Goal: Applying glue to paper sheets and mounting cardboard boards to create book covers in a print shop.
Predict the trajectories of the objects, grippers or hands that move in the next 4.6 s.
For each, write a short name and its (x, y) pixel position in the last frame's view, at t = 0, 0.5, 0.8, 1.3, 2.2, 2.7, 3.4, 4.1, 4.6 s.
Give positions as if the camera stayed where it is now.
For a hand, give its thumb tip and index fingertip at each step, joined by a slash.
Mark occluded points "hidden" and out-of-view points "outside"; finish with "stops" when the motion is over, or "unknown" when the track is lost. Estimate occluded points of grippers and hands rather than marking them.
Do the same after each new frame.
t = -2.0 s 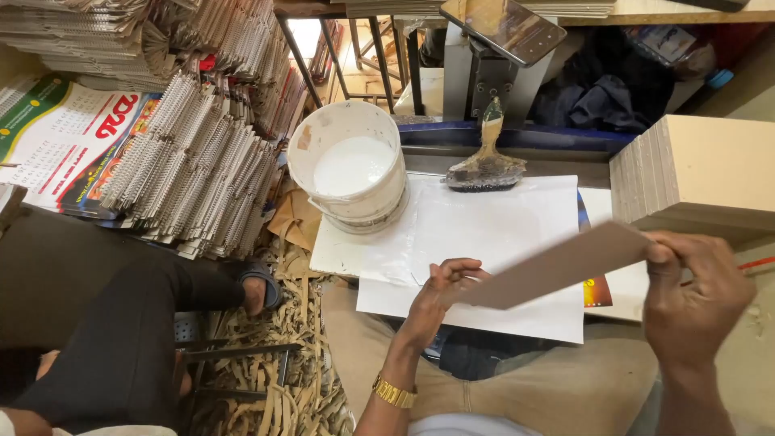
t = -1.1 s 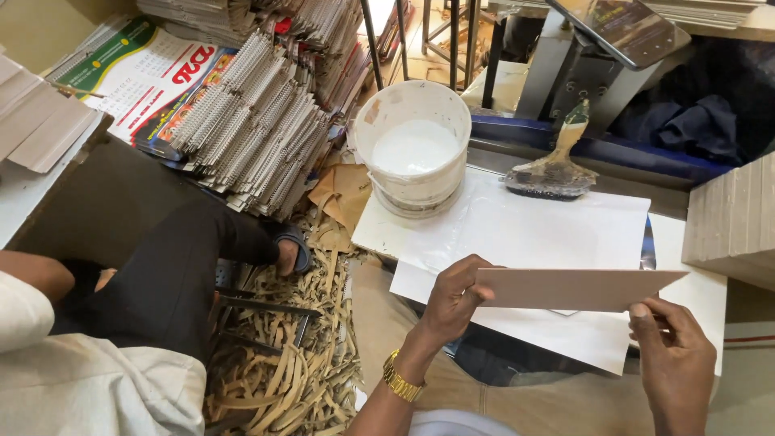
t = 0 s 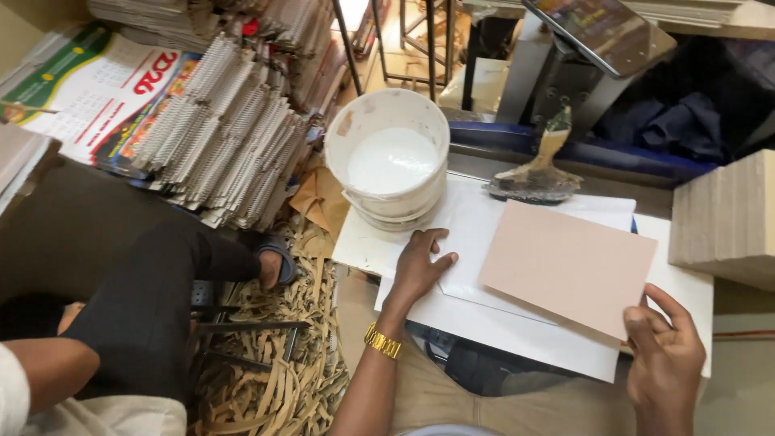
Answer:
brown cardboard board: (568, 269) (521, 262) (517, 262) stops
right hand: (631, 309)/(650, 290) (580, 289)/(591, 274) (574, 287)/(586, 272) (569, 284)/(581, 270) (571, 296)/(576, 276) stops

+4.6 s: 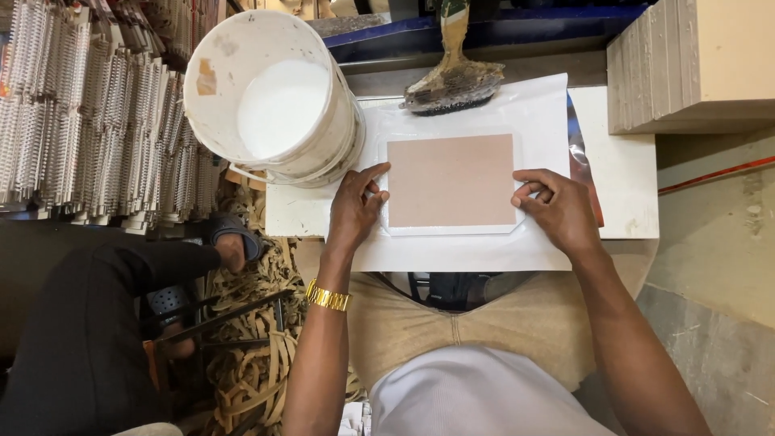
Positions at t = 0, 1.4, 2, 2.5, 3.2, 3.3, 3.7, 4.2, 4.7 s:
right hand: (518, 202)/(517, 178) (516, 199)/(516, 175) (517, 198)/(517, 174) (515, 197)/(516, 173) (513, 187)/(511, 173) (512, 186)/(511, 172) (513, 200)/(513, 176) stops

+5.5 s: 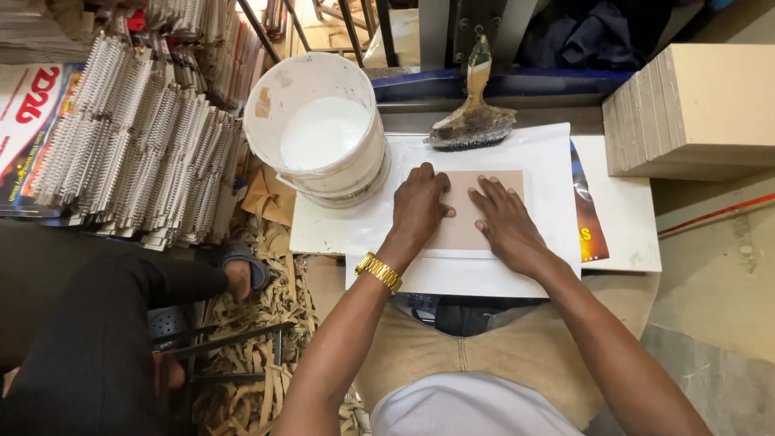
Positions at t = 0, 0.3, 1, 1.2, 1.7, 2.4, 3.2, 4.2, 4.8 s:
brown cardboard board: (470, 210) (467, 210) (467, 212) (466, 214) (465, 214) (645, 166) (406, 265) (199, 258) (206, 254)
printed cover sheet with white back and clipped corners: (470, 211) (470, 211) (467, 212) (466, 214) (466, 215) (646, 165) (411, 260) (201, 257) (208, 253)
left hand: (452, 212)/(444, 192) (450, 207)/(445, 189) (434, 206)/(443, 199) (405, 239)/(416, 230) (432, 285)/(447, 278) (427, 269)/(440, 253) (341, 304)/(332, 303) (233, 313)/(209, 319) (236, 309)/(219, 310)
right hand: (476, 220)/(470, 194) (478, 221)/(470, 196) (453, 261)/(452, 237) (453, 260)/(453, 240) (453, 256)/(454, 251) (687, 214)/(688, 212) (585, 241)/(576, 243) (578, 249)/(563, 251) (594, 218)/(583, 223)

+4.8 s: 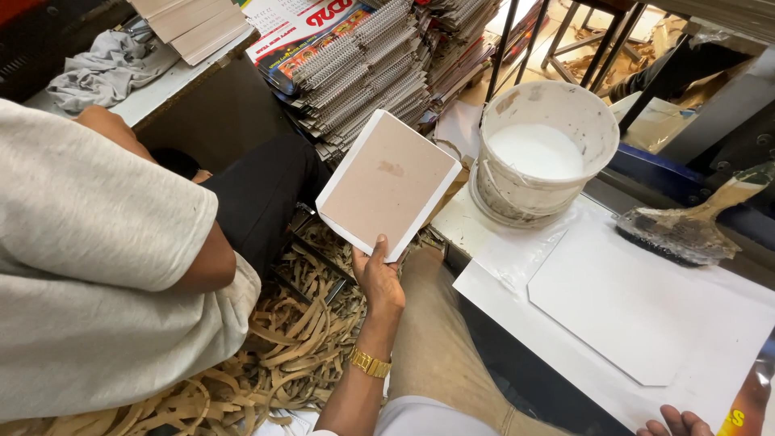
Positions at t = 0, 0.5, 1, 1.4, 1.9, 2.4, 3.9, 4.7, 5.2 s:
brown cardboard board: (389, 184) (392, 183) (386, 178) (403, 172) (551, 340) (579, 312) (543, 331) (574, 398) (587, 402)
printed cover sheet with white back and clipped corners: (389, 184) (392, 183) (386, 178) (403, 172) (551, 340) (579, 312) (543, 331) (574, 398) (587, 402)
left hand: (380, 237)/(364, 229) (381, 235)/(363, 226) (376, 235)/(358, 225) (383, 233)/(358, 207) (483, 307)/(489, 277) (495, 308)/(479, 258) (545, 365)/(535, 334) (552, 376)/(581, 364) (549, 378)/(584, 363)
right hand: (738, 414)/(717, 409) (714, 380)/(695, 377) (696, 402)/(677, 397) (691, 431)/(672, 421) (630, 416)/(638, 368) (649, 375)/(681, 368) (592, 367)/(618, 352) (614, 377)/(607, 362) unknown

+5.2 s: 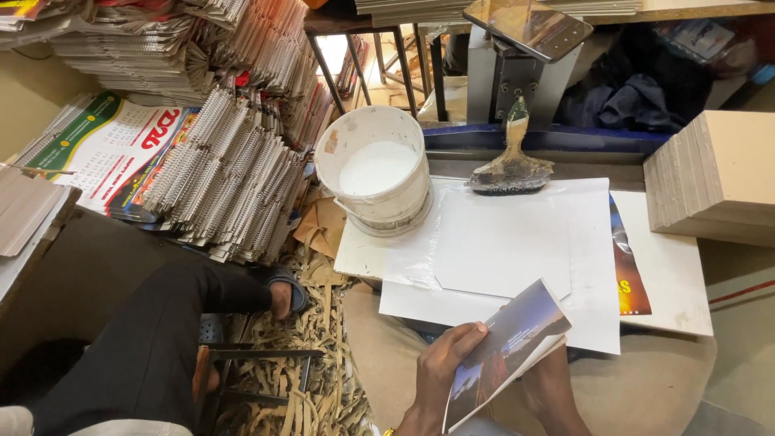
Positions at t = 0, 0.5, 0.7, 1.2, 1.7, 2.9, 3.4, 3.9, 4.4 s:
brown cardboard board: (506, 354) (518, 347) (488, 337) (358, 287) (231, 243) (227, 249) (222, 252) (221, 251) (208, 259)
printed cover sheet with white back and clipped corners: (506, 354) (518, 347) (488, 337) (358, 287) (231, 243) (227, 249) (222, 252) (221, 251) (208, 259)
left hand: (477, 349)/(482, 325) (471, 349)/(483, 319) (478, 342)/(470, 313) (358, 307)/(358, 294) (267, 299)/(249, 288) (268, 303)/(232, 295) (265, 302)/(230, 296) (265, 301)/(229, 295) (250, 306)/(220, 299)

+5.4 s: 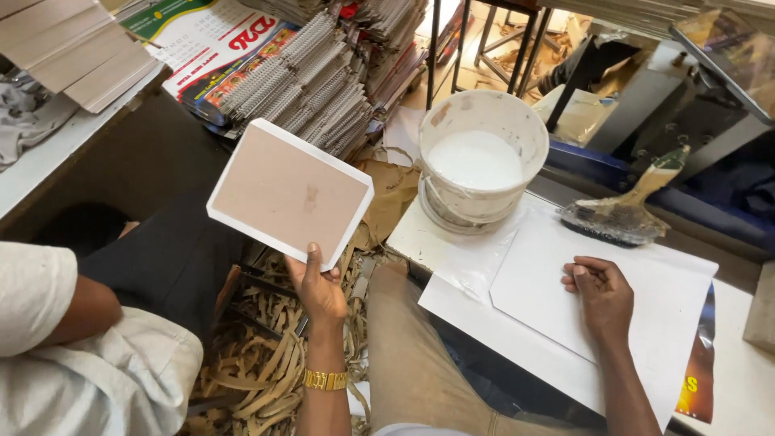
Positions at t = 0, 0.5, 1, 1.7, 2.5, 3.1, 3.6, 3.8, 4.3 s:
brown cardboard board: (291, 194) (289, 199) (299, 209) (258, 178) (113, 163) outside outside outside hidden
printed cover sheet with white back and clipped corners: (291, 194) (289, 199) (299, 209) (258, 178) (113, 163) outside outside outside hidden
left hand: (311, 240)/(288, 232) (311, 245)/(285, 238) (314, 247)/(297, 240) (288, 221)/(265, 214) (176, 212)/(148, 210) (31, 193)/(12, 206) (18, 186)/outside (239, 200)/(223, 192) (517, 264)/(514, 253)
right hand: (578, 269)/(577, 262) (576, 266)/(577, 262) (577, 265)/(578, 262) (580, 267)/(580, 262) (581, 262)/(582, 260) (581, 262)/(581, 262) (578, 262)/(578, 260) (581, 266)/(581, 261) (594, 267)/(593, 259)

